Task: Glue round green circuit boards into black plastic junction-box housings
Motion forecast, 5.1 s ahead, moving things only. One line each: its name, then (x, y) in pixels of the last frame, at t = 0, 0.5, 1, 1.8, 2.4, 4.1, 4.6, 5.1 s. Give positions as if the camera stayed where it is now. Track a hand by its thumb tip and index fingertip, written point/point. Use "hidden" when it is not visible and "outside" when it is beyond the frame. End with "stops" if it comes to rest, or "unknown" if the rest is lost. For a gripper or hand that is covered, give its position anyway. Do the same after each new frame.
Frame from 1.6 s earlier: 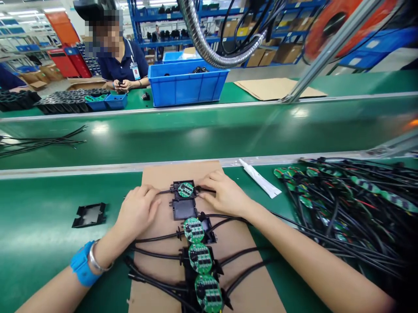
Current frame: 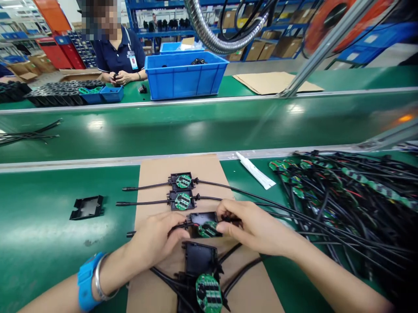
round green circuit board with black cables: (209, 229) (188, 230) (186, 224) stops
round green circuit board with black cables: (206, 288) (206, 288) (206, 296) (205, 283) (194, 278) (176, 237) stops
round green circuit board with black cables: (212, 301) (212, 301) (212, 301) (212, 301) (212, 301) (192, 309) (191, 283) (190, 263)
white glue tube: (256, 171) (256, 171) (256, 171) (256, 171) (256, 171) (256, 171) (249, 166) (194, 175)
left hand: (186, 231)/(189, 224) (165, 231)/(168, 227) (184, 294)/(184, 268) (172, 259)/(176, 253) (159, 254)/(161, 258) (141, 297)/(141, 302) unknown
right hand: (219, 226)/(223, 223) (208, 231)/(202, 221) (215, 291)/(209, 274) (201, 257)/(207, 249) (205, 254)/(199, 251) (223, 297)/(225, 306) (264, 169)/(265, 167) (200, 200)/(210, 192)

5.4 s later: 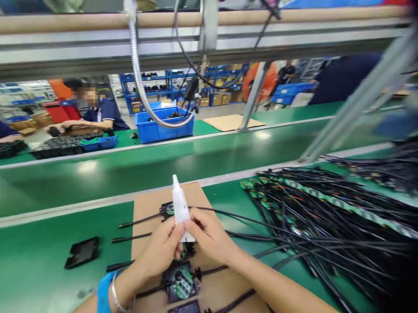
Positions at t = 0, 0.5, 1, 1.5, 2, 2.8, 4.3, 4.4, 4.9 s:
white glue tube: (182, 210) (171, 192) (163, 186) (162, 187) (169, 187) (171, 185) (162, 198) (165, 197) (162, 220)
left hand: (185, 222)/(187, 231) (164, 203)/(163, 221) (169, 239)/(175, 222) (170, 239)/(175, 221) (170, 240)/(174, 221) (173, 257)/(178, 236) (175, 267)/(179, 241) (175, 270)/(179, 243) (178, 305)/(179, 268)
right hand: (184, 219)/(188, 228) (168, 208)/(154, 201) (157, 170)/(160, 180) (155, 173)/(160, 183) (163, 172)/(167, 183) (166, 171)/(169, 182) (158, 188)/(162, 199) (162, 186)/(167, 197) (162, 209)/(164, 222)

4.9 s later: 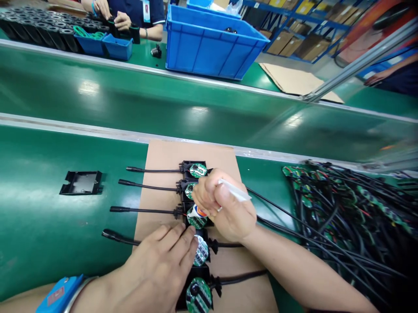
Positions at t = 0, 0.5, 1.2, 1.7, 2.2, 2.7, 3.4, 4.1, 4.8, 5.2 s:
round green circuit board with black cables: (199, 296) (199, 296) (199, 296) (199, 296) (199, 296) (201, 293) (195, 290) (197, 298) outside outside
white glue tube: (216, 202) (235, 212) (258, 218) (230, 251) (243, 250) (276, 281) outside outside (243, 225) (241, 191)
left hand: (195, 276)/(200, 239) (191, 277)/(200, 240) (188, 294)/(198, 267) outside/(196, 277) outside/(196, 278) outside/(201, 311) outside outside outside (263, 267)/(249, 245)
right hand: (222, 186)/(215, 202) (245, 196)/(236, 214) (275, 203)/(259, 222) (243, 254)/(232, 266) (258, 249)/(247, 264) (310, 299)/(283, 307) outside outside unknown

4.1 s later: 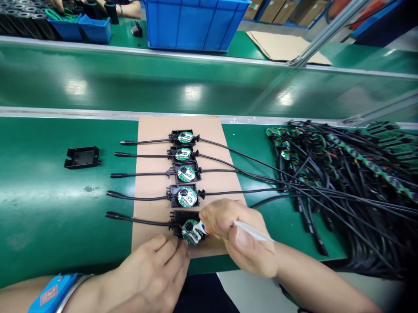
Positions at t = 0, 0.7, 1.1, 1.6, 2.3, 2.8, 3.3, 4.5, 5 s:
round green circuit board with black cables: (192, 231) (202, 240) (211, 248) (194, 232) (196, 228) (189, 220) stops
white glue tube: (225, 230) (224, 169) (224, 146) (256, 125) stops
left hand: (185, 274)/(193, 253) (226, 279)/(230, 268) (229, 178)/(222, 171) (158, 230)/(165, 222) (168, 230)/(171, 232) (167, 223)/(173, 221) (165, 228)/(169, 228) (177, 240)/(196, 228) unknown

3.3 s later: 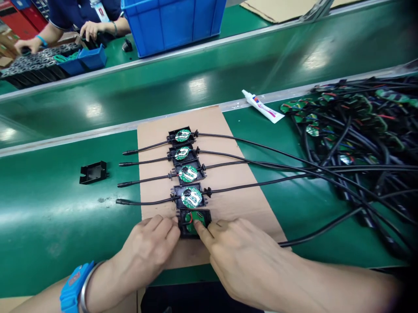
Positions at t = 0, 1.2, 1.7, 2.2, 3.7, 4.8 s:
left hand: (171, 232)/(177, 232) (186, 245)/(206, 231) unknown
right hand: (218, 250)/(196, 223) (224, 228)/(223, 232) unknown

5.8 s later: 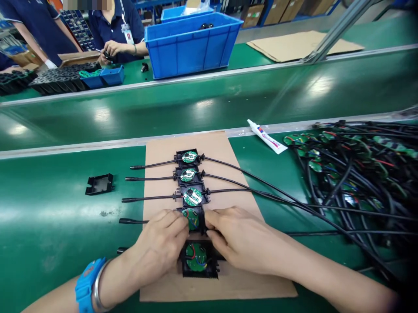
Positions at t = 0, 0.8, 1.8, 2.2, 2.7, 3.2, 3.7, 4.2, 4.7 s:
left hand: (184, 233)/(190, 233) (182, 235)/(200, 222) (183, 243)/(204, 219) (171, 204)/(181, 198) (177, 197)/(177, 201) (178, 194)/(180, 198) (176, 193)/(181, 194) (175, 197)/(184, 196) (173, 199)/(184, 197)
right hand: (215, 229)/(213, 232) (211, 216)/(211, 226) (215, 216)/(209, 222) (218, 194)/(212, 191) (223, 203)/(222, 210) (217, 205)/(212, 209) (200, 204)/(200, 206) (200, 204)/(200, 206) (186, 209)/(188, 200)

